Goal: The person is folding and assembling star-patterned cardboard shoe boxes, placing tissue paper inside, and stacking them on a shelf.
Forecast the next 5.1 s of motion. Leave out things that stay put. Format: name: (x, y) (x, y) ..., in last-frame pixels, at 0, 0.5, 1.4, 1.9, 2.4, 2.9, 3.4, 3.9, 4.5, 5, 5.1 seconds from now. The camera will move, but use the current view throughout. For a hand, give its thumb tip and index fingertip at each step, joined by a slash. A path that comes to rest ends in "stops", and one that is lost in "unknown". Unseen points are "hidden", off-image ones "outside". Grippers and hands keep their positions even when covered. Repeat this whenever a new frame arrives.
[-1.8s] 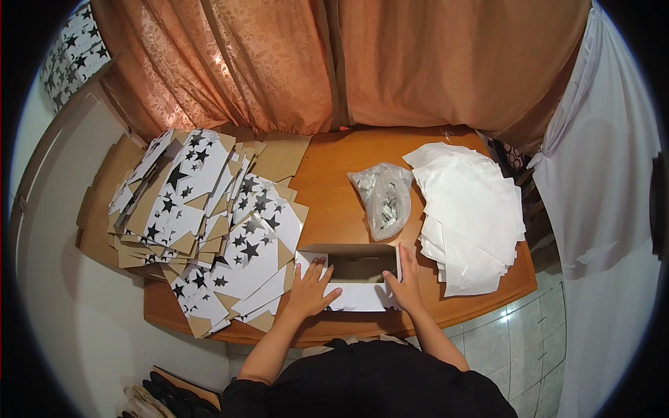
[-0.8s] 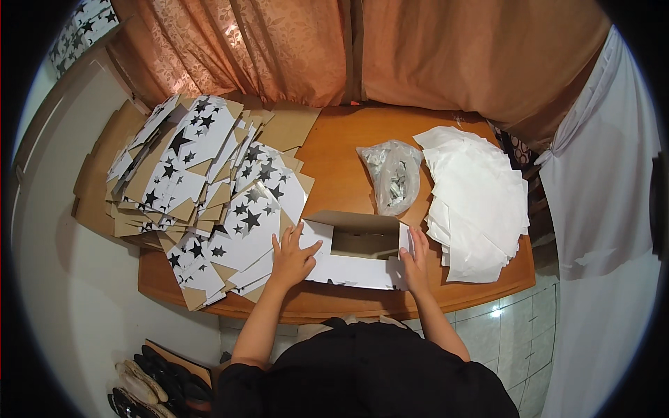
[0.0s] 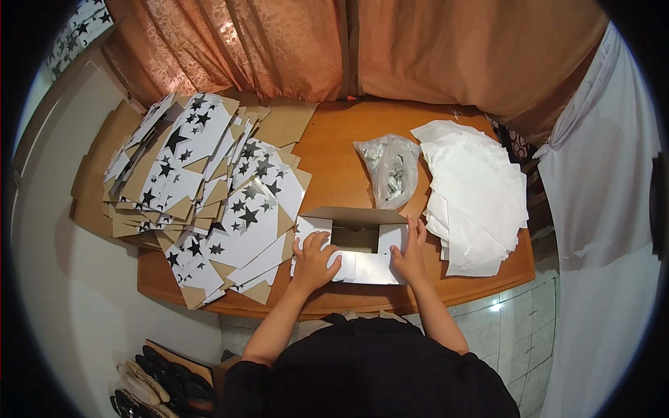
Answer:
star-patterned cardboard shoe box: (352, 249) (353, 252) (347, 259) (327, 241) (347, 250) (348, 249) (348, 251) (347, 253) (349, 246) stops
left hand: (339, 259)/(335, 253) (319, 240)/(302, 210) (272, 221)/(282, 233) (263, 261)/(259, 240) (297, 285)/(295, 262) (314, 305)/(316, 295) (342, 287)/(345, 260) (347, 288)/(340, 264) (348, 271)/(349, 259) (436, 250)/(436, 236) (450, 253)/(447, 240)
right hand: (392, 248)/(409, 218) (390, 244)/(402, 231) (426, 232)/(409, 243) (401, 265)/(399, 244) (405, 268)/(410, 250) (390, 300)/(392, 292) (358, 283)/(359, 261) (347, 287)/(351, 263) (383, 263)/(380, 250) (473, 244)/(478, 230) (475, 239)/(479, 225)

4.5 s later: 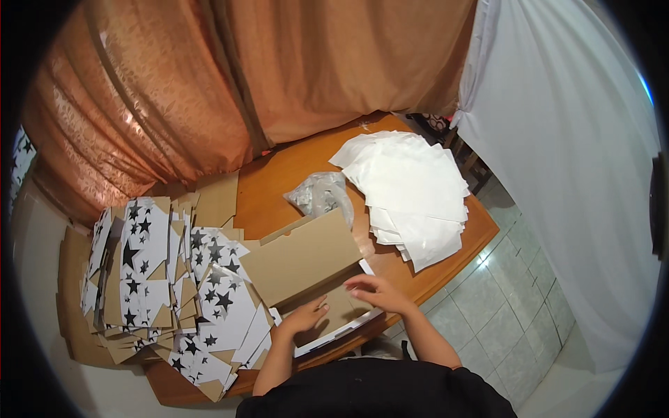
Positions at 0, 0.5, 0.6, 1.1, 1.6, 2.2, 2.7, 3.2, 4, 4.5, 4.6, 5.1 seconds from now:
star-patterned cardboard shoe box: (317, 287) (317, 287) (317, 287) (317, 287) (317, 287) (317, 287) (317, 287) (317, 287) (320, 293) (307, 282) (302, 284) (305, 289)
white tissue paper sheet: (420, 219) (426, 226) (423, 226) (432, 222) (473, 172) (375, 211) (323, 294) (330, 304) (332, 305) (320, 301) (317, 301) (326, 302)
left hand: (329, 309)/(325, 298) (393, 260)/(387, 248) (407, 256)/(400, 245) (425, 247)/(415, 237) (439, 193)/(435, 191) (336, 249)/(337, 257) (297, 309)/(289, 313) (322, 311)/(320, 291) (339, 313)/(342, 301) (336, 328)/(329, 324) (335, 325)/(327, 322) (321, 319)/(314, 321)
right hand: (354, 291)/(346, 282) (427, 233)/(425, 220) (427, 227)/(425, 214) (431, 229)/(428, 224) (483, 207)/(497, 192) (412, 245)/(409, 248) (367, 301)/(374, 298) (374, 300)/(376, 287) (389, 296)/(386, 285) (365, 292)/(363, 278) (363, 281)/(361, 272) (337, 224)/(336, 219)

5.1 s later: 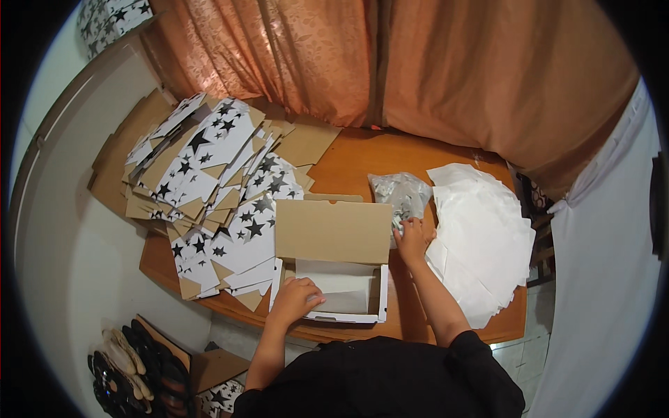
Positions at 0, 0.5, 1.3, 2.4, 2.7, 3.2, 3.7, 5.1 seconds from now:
star-patterned cardboard shoe box: (331, 268) (331, 268) (331, 268) (330, 269) (332, 265) (332, 283) (333, 283) (337, 280)
small silica gel packet: hidden (401, 231) (413, 233) (340, 286) (340, 286) hidden hidden hidden
left hand: (324, 300)/(318, 297) (333, 285)/(334, 270) (320, 288)/(319, 287) (312, 306)/(314, 294) (321, 313)/(322, 306) (326, 317)/(325, 309) (310, 319)/(312, 311) (304, 302)/(304, 292)
right hand: (399, 230)/(401, 225) (399, 232)/(403, 227) (413, 236)/(415, 233) (374, 254)/(399, 232) (395, 213)/(412, 207) (358, 299)/(393, 269) (354, 314)/(371, 294) (363, 312)/(363, 302)

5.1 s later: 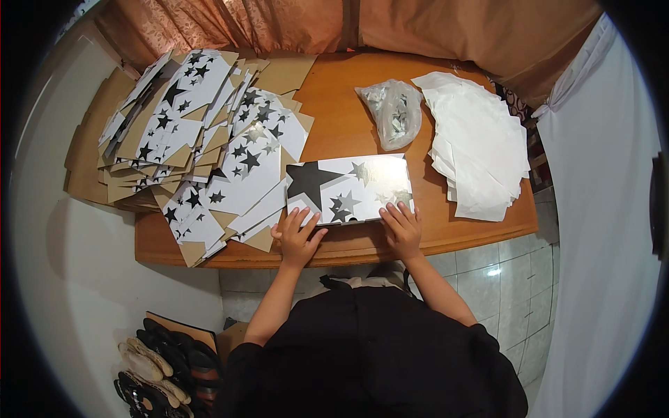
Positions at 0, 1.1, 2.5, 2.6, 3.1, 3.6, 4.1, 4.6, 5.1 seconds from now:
star-patterned cardboard shoe box: (350, 193) (349, 192) (350, 190) (350, 190) (332, 179) (256, 179) (122, 52) hidden hidden
left hand: (321, 226)/(319, 214) (345, 229)/(339, 209) (329, 224)/(304, 211) (312, 225)/(285, 213) (270, 227)/(276, 220) (187, 276)/(191, 251) (32, 216)/(31, 181) unknown
right hand: (384, 221)/(383, 209) (359, 233)/(352, 222) (397, 222)/(426, 187) (392, 226)/(419, 189) (382, 206)/(403, 171) (349, 198)/(374, 142) (240, 81)/(289, 8) unknown

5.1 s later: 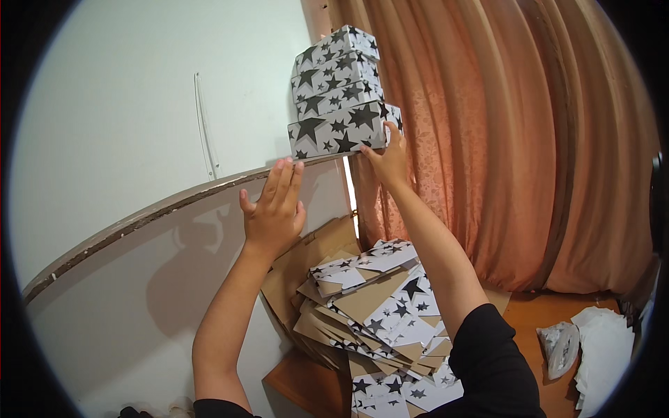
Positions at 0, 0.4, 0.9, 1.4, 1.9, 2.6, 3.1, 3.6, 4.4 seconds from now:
star-patterned cardboard shoe box: (343, 130) (317, 138) stops
star-patterned cardboard shoe box: (363, 264) (363, 264) (363, 264) (363, 264) (363, 264) (366, 264) (441, 265) (505, 335) (487, 414)
left hand: (295, 202)/(298, 165) (295, 200)/(297, 166) (322, 242)/(327, 212) (367, 377)/(366, 368) (369, 379)/(369, 370) (324, 261)/(328, 254) (364, 256)/(351, 248) (470, 282)/(465, 274) (428, 403)/(430, 403)
right hand: (363, 144)/(384, 121) (351, 133)/(350, 128) (392, 176)/(391, 171) (456, 340)/(455, 337) (403, 360)/(406, 347) (402, 370)/(404, 351) (506, 331)/(517, 317) (591, 321)/(583, 313) (548, 387)/(553, 364)

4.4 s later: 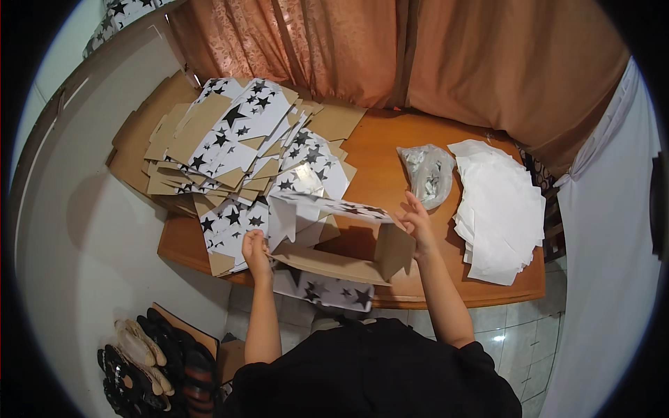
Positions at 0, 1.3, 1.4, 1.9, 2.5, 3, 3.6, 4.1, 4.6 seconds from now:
star-patterned cardboard shoe box: (340, 246) (373, 253) (368, 248) (378, 254) (370, 257) (378, 253) (377, 244) (376, 237) (382, 237)
left hand: (257, 232)/(261, 232) (312, 225)/(325, 228) (314, 227)/(319, 236) (319, 218)/(334, 219) (326, 202)/(334, 202) (317, 181)/(319, 182) (346, 215)/(364, 196) (305, 203)/(304, 191) (329, 264)/(349, 238)
right hand: (401, 221)/(410, 192) (430, 238)/(420, 244) (429, 235)/(420, 239) (440, 235)/(418, 235) (431, 225)/(421, 218) (442, 221)/(444, 221) (425, 236)/(432, 212) (426, 226)/(431, 210) (439, 222)/(437, 207)

